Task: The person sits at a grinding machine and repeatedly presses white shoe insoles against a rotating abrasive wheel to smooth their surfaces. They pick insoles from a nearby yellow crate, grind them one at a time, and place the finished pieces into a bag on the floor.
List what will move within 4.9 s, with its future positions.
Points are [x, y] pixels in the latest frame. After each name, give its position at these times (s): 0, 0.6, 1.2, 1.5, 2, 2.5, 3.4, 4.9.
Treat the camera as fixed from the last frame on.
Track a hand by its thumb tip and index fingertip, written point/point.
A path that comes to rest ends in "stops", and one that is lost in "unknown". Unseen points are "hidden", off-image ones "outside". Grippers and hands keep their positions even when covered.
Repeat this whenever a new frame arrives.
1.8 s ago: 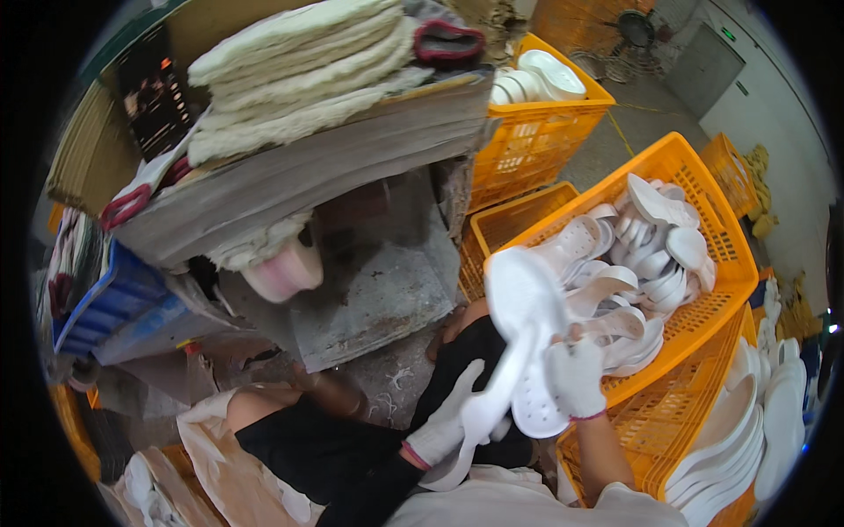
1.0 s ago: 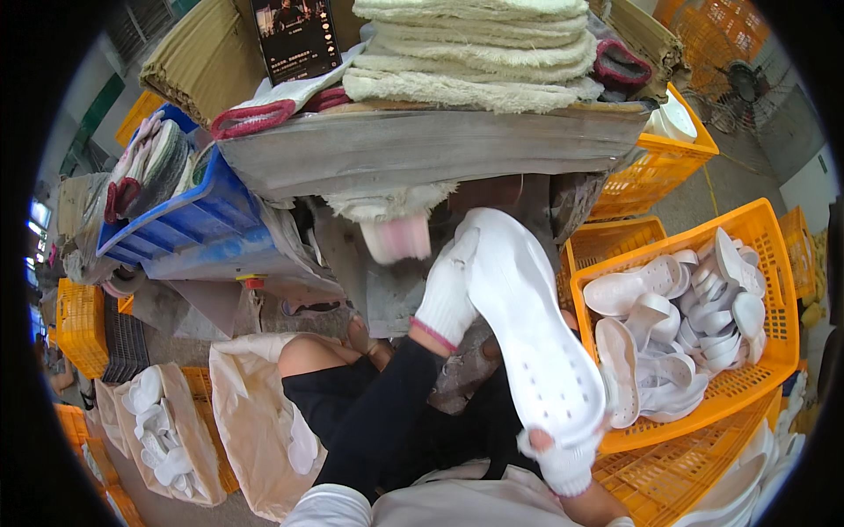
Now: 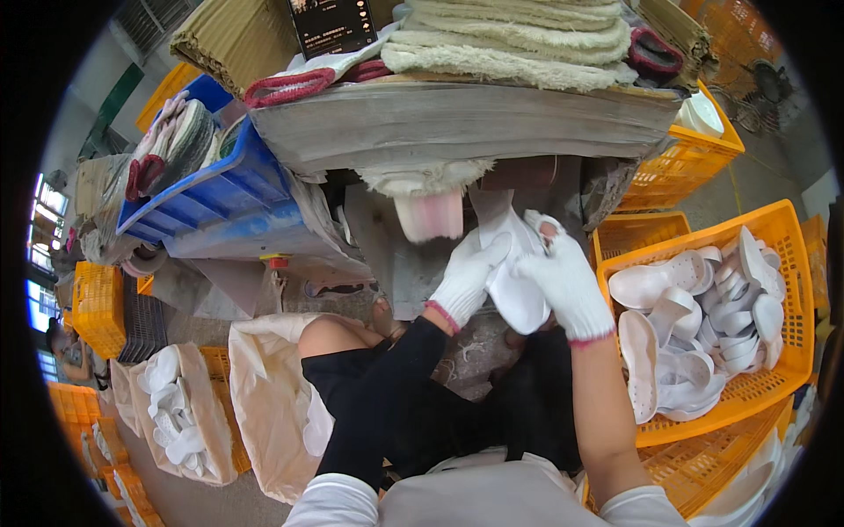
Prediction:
white shoe insole: [514, 263] [483, 247] [517, 318] [474, 250] [489, 308] [488, 269] [461, 247] [469, 268]
left hand: [504, 234]/[505, 225] [429, 276]/[437, 265] [438, 285]/[464, 289] [445, 230]/[484, 236] [421, 267]/[492, 266] [462, 231]/[477, 238] [427, 234]/[463, 242] [418, 263]/[465, 261]
right hand: [514, 252]/[523, 227] [537, 215]/[543, 203] [570, 350]/[572, 326] [450, 270]/[471, 266] [502, 384]/[501, 368] [479, 331]/[474, 311] [437, 267]/[455, 253] [460, 318]/[463, 291]

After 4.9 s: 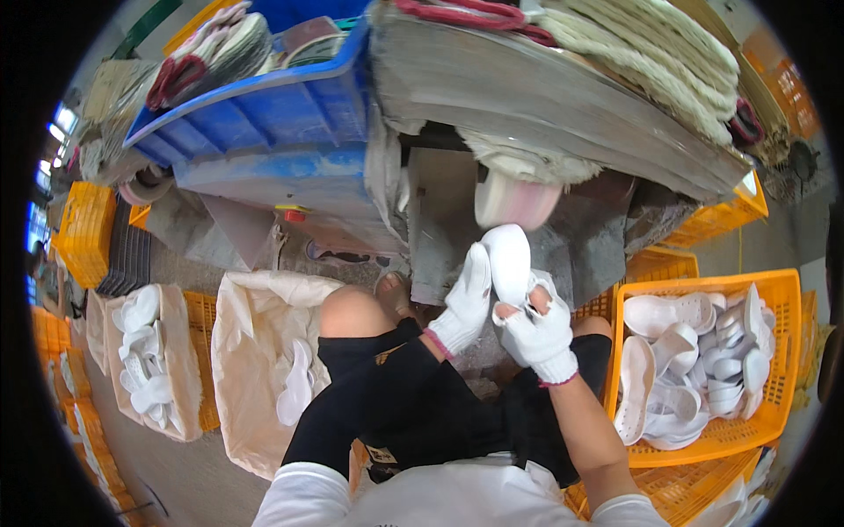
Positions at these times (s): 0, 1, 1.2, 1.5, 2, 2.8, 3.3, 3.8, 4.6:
white shoe insole: [508, 263] [491, 343] [466, 319] [303, 347] [286, 378] stops
white shoe insole: [633, 389] [633, 389] [633, 389] [633, 389] [600, 349] [571, 248] [520, 257] [587, 258] [498, 269]
left hand: [466, 248]/[510, 256] [453, 226]/[521, 244] [456, 207]/[533, 235] [382, 325]/[421, 329] [465, 392]/[440, 321] [534, 233]/[541, 228] [504, 247]/[489, 233] [559, 217]/[561, 212] [449, 313]/[455, 298]
right hand: [502, 314]/[509, 287] [512, 352]/[524, 310] [506, 324]/[510, 293] [567, 373]/[587, 347] [622, 372]/[628, 359] [578, 284]/[624, 240] [573, 218]/[572, 222] [590, 286]/[607, 246] [543, 242]/[568, 222]

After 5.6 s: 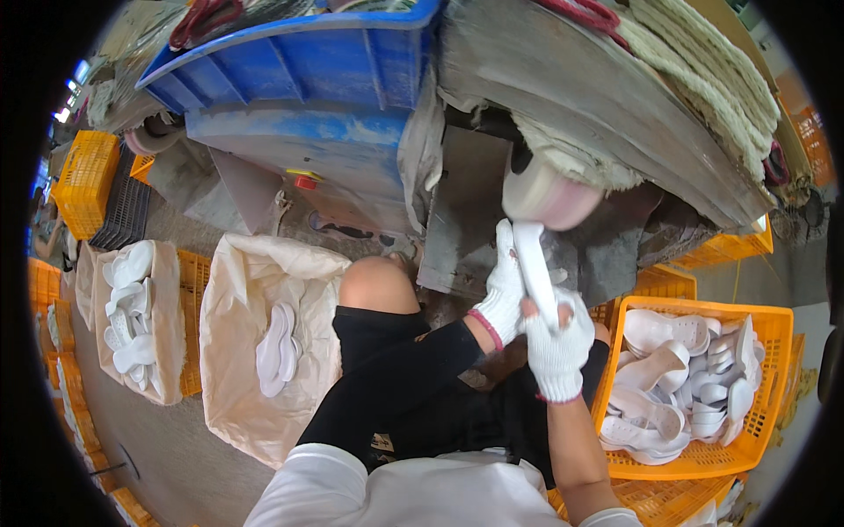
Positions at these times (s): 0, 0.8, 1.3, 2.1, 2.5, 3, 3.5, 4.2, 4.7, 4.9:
white shoe insole: [534, 270] [533, 241] [536, 292] [527, 324] [519, 240] [509, 281] [525, 247] [520, 303] [529, 265] [524, 315]
left hand: [497, 222]/[547, 239] [497, 201]/[539, 217] [507, 227]/[551, 250] [496, 258]/[525, 283] [491, 208]/[519, 223] [512, 223]/[525, 237] [510, 212]/[537, 223] [485, 253]/[524, 274] [513, 219]/[535, 247] [499, 266]/[522, 284]
right hand: [526, 308]/[543, 303] [521, 268]/[524, 256] [530, 354]/[540, 332] [513, 403]/[526, 381] [512, 252]/[528, 246] [504, 289]/[522, 280] [507, 265]/[530, 257] [529, 352]/[533, 330] [509, 307]/[528, 287] [512, 398]/[538, 356]

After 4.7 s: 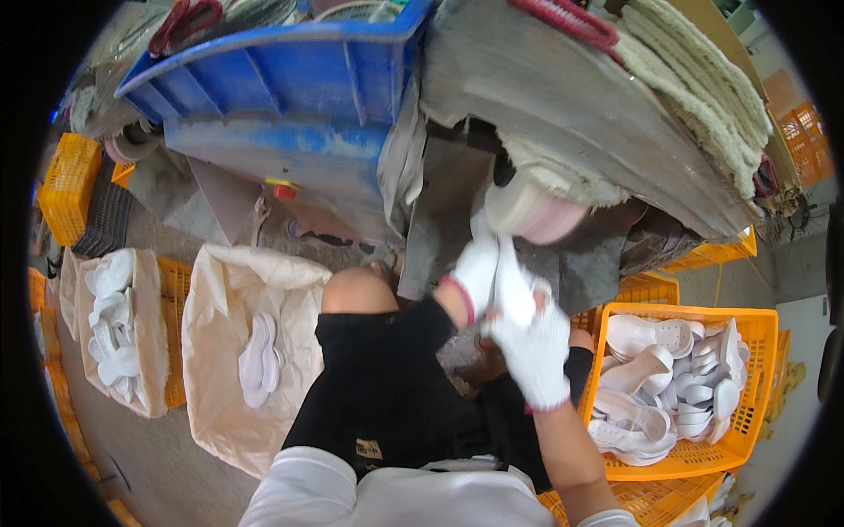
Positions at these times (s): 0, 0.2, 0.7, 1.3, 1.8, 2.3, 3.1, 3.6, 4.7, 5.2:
white shoe insole: [510, 277] [504, 329] [501, 271] [498, 317] [257, 356] hidden hidden hidden hidden hidden
white shoe insole: [636, 373] [636, 373] [636, 373] [636, 373] [663, 367] [633, 352] [537, 242] [560, 285] [513, 260] [516, 339]
left hand: [495, 230]/[517, 257] [480, 277]/[504, 294] [460, 199]/[480, 205] [454, 223]/[481, 219] [256, 316]/[261, 305] [518, 344]/[521, 334] [483, 243]/[481, 230] [556, 242]/[554, 238] [445, 284]/[452, 273] [482, 245]/[501, 262]
right hand: [491, 321]/[510, 300] [496, 410]/[521, 368] [507, 301]/[519, 265] [502, 373]/[520, 327] [621, 374]/[643, 360] [672, 397]/[703, 376] [582, 254]/[601, 239] [577, 269]/[579, 246] [574, 239]/[587, 230] [568, 381]/[575, 356]

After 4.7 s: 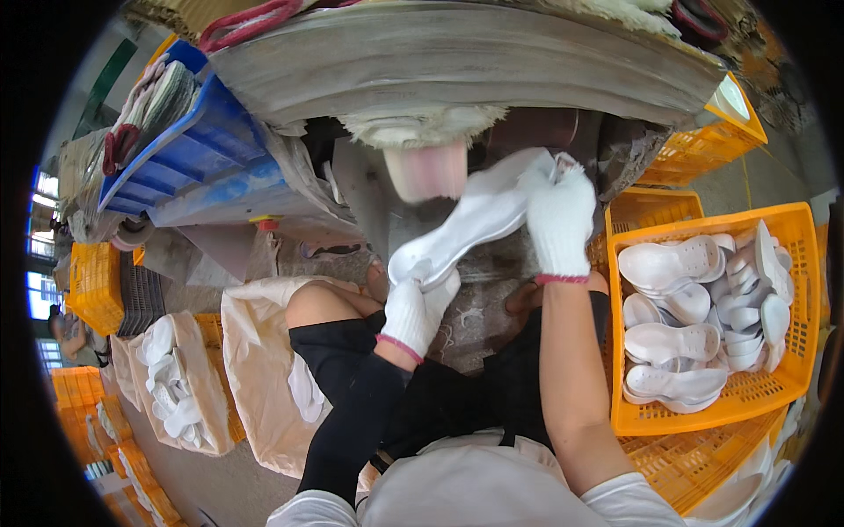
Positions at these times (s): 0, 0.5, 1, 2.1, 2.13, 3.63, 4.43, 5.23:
white shoe insole: [472, 221] [473, 306] [432, 213] [429, 265] [431, 251] [420, 220] [435, 269] [439, 289]
left hand: [423, 263]/[430, 251] [439, 216]/[472, 225] [433, 189]/[473, 201] [417, 199]/[459, 212] [417, 190]/[462, 203] [415, 204]/[476, 210] [423, 198]/[479, 223] [436, 225]/[487, 247]
right hand: [524, 180]/[543, 165] [551, 338]/[554, 308] [443, 221]/[460, 219] [454, 320]/[464, 294] [447, 295]/[462, 268] [430, 232]/[447, 223] [473, 341]/[480, 314] [487, 364]/[487, 343]

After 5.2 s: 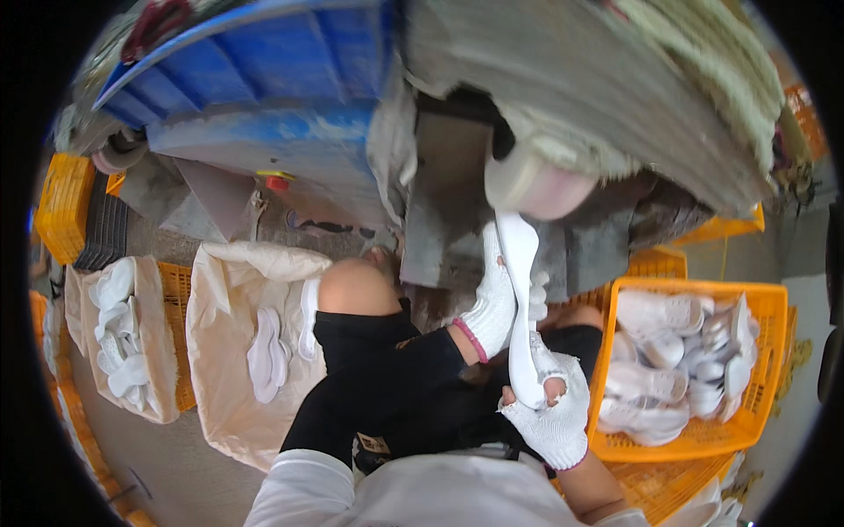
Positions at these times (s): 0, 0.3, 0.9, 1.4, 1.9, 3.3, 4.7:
white shoe insole: [521, 306] [518, 326] [313, 351] hidden hidden hidden hidden
white shoe insole: [655, 311] [655, 311] [655, 311] [665, 315] [532, 326] [411, 277] [512, 260]
left hand: [484, 234]/[530, 267] [457, 225]/[509, 234] [330, 252]/[366, 244] [380, 321]/[363, 270] [496, 359]/[493, 333] [393, 313]/[380, 292] [532, 248]/[516, 226]
right hand: [528, 382]/[520, 361] [529, 415]/[543, 362] [598, 351]/[616, 335] [692, 342]/[704, 329] [587, 340]/[578, 336] [625, 391]/[620, 381] [578, 210]/[578, 215]

